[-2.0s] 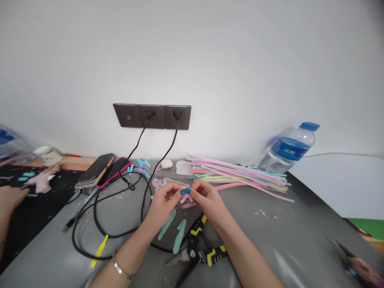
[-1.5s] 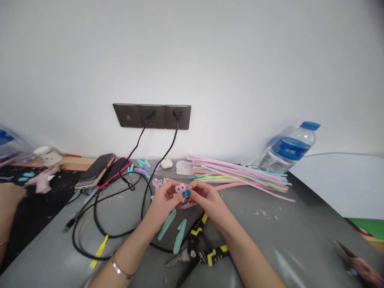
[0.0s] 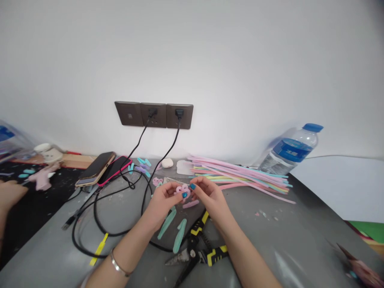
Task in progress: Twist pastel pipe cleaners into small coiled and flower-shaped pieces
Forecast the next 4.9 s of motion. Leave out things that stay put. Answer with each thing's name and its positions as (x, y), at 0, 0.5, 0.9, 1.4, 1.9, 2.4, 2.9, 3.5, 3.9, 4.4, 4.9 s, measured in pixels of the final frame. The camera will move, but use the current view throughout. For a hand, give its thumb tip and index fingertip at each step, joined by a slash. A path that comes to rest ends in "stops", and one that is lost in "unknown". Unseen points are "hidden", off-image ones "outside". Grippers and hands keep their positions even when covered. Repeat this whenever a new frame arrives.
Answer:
left hand: (187, 193)/(186, 190) (186, 188)/(186, 188) (181, 190)/(182, 188) (186, 191)/(183, 191) (185, 193)/(183, 189) (180, 189)/(176, 186) (181, 186)/(177, 181) (184, 187)/(181, 196) (184, 186)/(181, 197) (186, 191)/(185, 197) (190, 200)/(189, 196)
right hand: (189, 185)/(191, 188) (188, 191)/(187, 191) (187, 191)/(186, 193) (191, 187)/(191, 188) (187, 194)/(189, 194) (187, 190)/(190, 193) (188, 189)/(191, 192) (188, 193)/(188, 198) (188, 195)/(186, 205) (191, 190)/(191, 185) (189, 188)/(193, 191)

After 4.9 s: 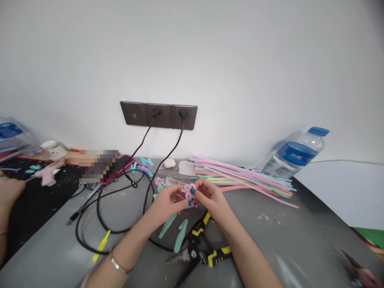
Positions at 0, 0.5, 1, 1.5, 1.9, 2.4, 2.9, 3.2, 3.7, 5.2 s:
pink pipe cleaner flower: (190, 193) (190, 189) (190, 193) (188, 191) (186, 191) (187, 187) (188, 198) (188, 198) (188, 198) (187, 202)
left hand: (192, 200)/(191, 196) (189, 191)/(185, 199) (186, 191)/(186, 198) (184, 189)/(183, 186) (183, 189)/(184, 185) (189, 193)/(189, 192) (189, 202)/(189, 205) (189, 203)/(189, 203) (188, 200)/(188, 201) (185, 195)/(185, 196)
right hand: (191, 189)/(195, 191) (193, 188)/(195, 184) (191, 194)/(186, 187) (190, 192)/(186, 183) (190, 191)/(186, 186) (191, 190)/(191, 186) (191, 196)/(191, 194) (191, 196)/(190, 195) (190, 196)/(190, 195) (186, 195)/(190, 197)

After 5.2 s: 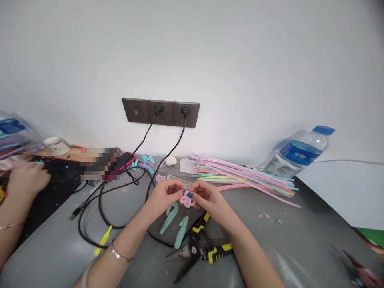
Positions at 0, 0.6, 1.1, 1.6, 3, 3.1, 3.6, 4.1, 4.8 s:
pink pipe cleaner flower: (188, 199) (188, 198) (186, 190) (190, 194) (191, 188) (191, 188) (190, 190) (193, 200) (190, 195)
left hand: (186, 192)/(186, 193) (184, 193)/(190, 193) (182, 187)/(182, 182) (186, 191)/(183, 184) (186, 190)/(185, 184) (187, 190)/(185, 183) (185, 189)/(183, 187) (188, 193)/(190, 193) (185, 189)/(185, 189)
right hand: (188, 192)/(191, 194) (187, 192)/(192, 194) (189, 190)/(189, 188) (192, 188)/(192, 187) (193, 186)/(194, 186) (193, 186)/(196, 187) (190, 191)/(195, 192) (193, 191)/(191, 191) (193, 191)/(190, 188)

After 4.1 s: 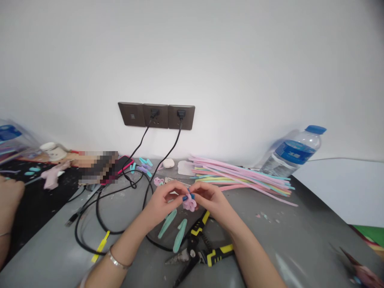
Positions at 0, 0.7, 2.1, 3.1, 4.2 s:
pink pipe cleaner flower: (190, 202) (187, 197) (190, 192) (187, 201) (188, 198)
right hand: (189, 193)/(188, 193) (190, 193)/(187, 190) (194, 185)/(190, 186) (190, 193)/(190, 195) (191, 190)/(190, 194)

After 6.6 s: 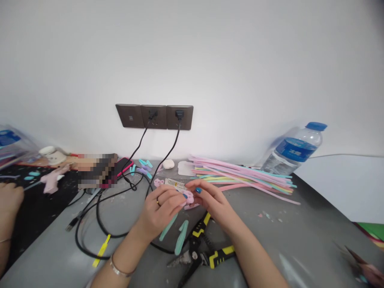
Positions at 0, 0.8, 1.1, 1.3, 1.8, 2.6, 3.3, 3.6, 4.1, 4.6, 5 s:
pink pipe cleaner flower: (187, 197) (186, 193) (183, 190) (183, 190) (184, 191) (186, 207) (186, 201) (185, 194) stops
left hand: (182, 201)/(187, 201) (188, 196)/(187, 191) (182, 187)/(184, 185) (183, 188)/(183, 185) (187, 191)/(183, 189) (187, 203)/(188, 203) (188, 195)/(194, 194) (189, 199)/(192, 194) (189, 196)/(196, 190) (189, 193)/(191, 185) (186, 190)/(185, 182)
right hand: (194, 191)/(187, 188) (193, 188)/(192, 189) (190, 193)/(190, 192) (190, 194)/(188, 197) (191, 199)/(191, 199) (187, 201)/(186, 207) (190, 200)/(188, 204) (190, 196)/(190, 199) (191, 194)/(191, 197) (191, 193)/(189, 195) (194, 191)/(188, 189)

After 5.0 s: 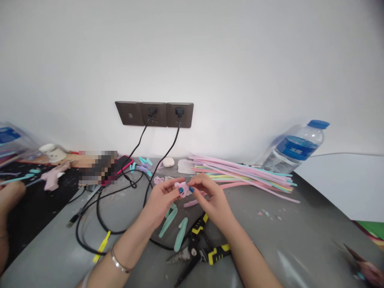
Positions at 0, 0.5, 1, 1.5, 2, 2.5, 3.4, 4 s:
pink pipe cleaner flower: (183, 189) (186, 193) (184, 193) (185, 187) (184, 188) (185, 197) (187, 188) (186, 196)
left hand: (186, 187)/(185, 179) (189, 194)/(186, 187) (185, 194)/(179, 183) (183, 185)/(184, 185) (188, 189)/(187, 192) (188, 199)/(183, 204) (188, 189)/(189, 187) (188, 190)/(186, 196)
right hand: (194, 189)/(188, 187) (188, 192)/(188, 191) (186, 192)/(188, 195) (190, 186)/(192, 188) (189, 186)/(192, 194) (189, 194)/(189, 199) (191, 185)/(194, 189) (189, 188)/(191, 192)

